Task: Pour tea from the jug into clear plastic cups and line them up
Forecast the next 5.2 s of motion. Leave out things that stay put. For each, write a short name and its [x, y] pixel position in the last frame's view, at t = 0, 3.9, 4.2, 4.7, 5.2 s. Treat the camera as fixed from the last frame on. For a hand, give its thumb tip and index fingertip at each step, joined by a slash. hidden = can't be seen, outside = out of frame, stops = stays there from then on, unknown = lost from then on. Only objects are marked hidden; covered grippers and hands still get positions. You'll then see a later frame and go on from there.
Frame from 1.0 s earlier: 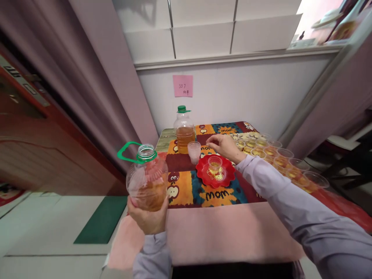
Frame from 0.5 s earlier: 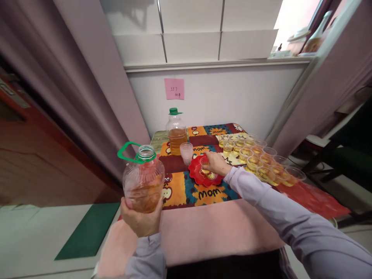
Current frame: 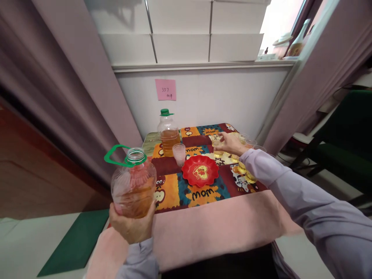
open plastic tea jug with pink label and green handle: [134, 187] [157, 184] [156, 186] [158, 186] [160, 187]
right hand: [215, 148]/[217, 136] [174, 188]/[175, 168] [175, 188]/[174, 169] [182, 181]/[177, 166] [183, 171]/[181, 164]

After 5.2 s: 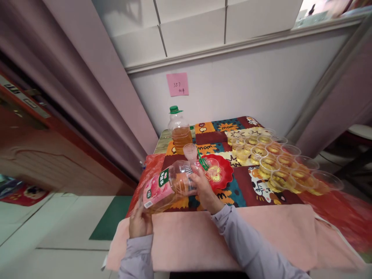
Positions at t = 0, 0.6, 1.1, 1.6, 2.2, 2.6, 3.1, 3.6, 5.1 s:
left hand: [145, 199]/[144, 192] [146, 197]/[147, 186] [142, 202]/[150, 189] [137, 202]/[146, 187] [136, 204]/[145, 185] [139, 204]/[145, 186] stops
right hand: [189, 174]/[190, 164] [197, 167]/[190, 166] [198, 166]/[189, 169] [199, 165]/[189, 168] stops

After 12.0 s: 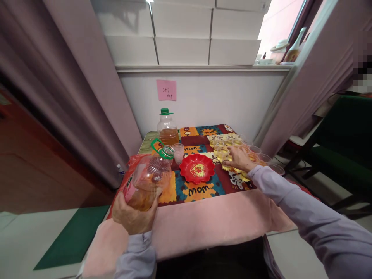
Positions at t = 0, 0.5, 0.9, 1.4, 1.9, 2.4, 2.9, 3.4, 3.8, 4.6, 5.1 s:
open plastic tea jug with pink label and green handle: [146, 182] [148, 183] [146, 183] [147, 183] [148, 183] [149, 183] [148, 182] [149, 182] [149, 182] [152, 183] [159, 181]
clear plastic cup: [178, 151] [178, 151] [178, 152] [179, 150] [181, 137] [198, 166] stops
right hand: [225, 162]/[226, 150] [211, 151]/[212, 145] [180, 154]/[178, 151] [181, 151]/[180, 152] [184, 138]/[184, 139] [199, 167]/[196, 166] [210, 167]/[214, 160] [213, 169]/[213, 164] [212, 169]/[214, 163] [197, 166]/[202, 154] [178, 173]/[177, 164]

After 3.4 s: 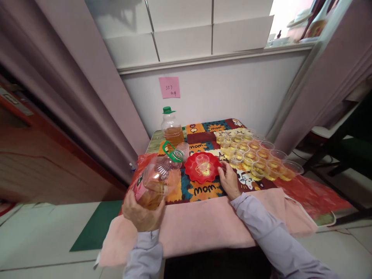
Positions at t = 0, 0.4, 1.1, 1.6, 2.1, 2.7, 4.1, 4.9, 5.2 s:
open plastic tea jug with pink label and green handle: [155, 181] [154, 182] [157, 183] [162, 181] [161, 181] [162, 180] [156, 181] stops
left hand: [165, 194]/[133, 188] [164, 194]/[133, 189] [166, 195]/[135, 187] [168, 196]/[141, 188] unknown
right hand: [219, 167]/[220, 162] [219, 167]/[221, 160] [202, 164]/[208, 151] [179, 174]/[180, 163] [181, 166]/[181, 160] [186, 163]/[184, 159] unknown

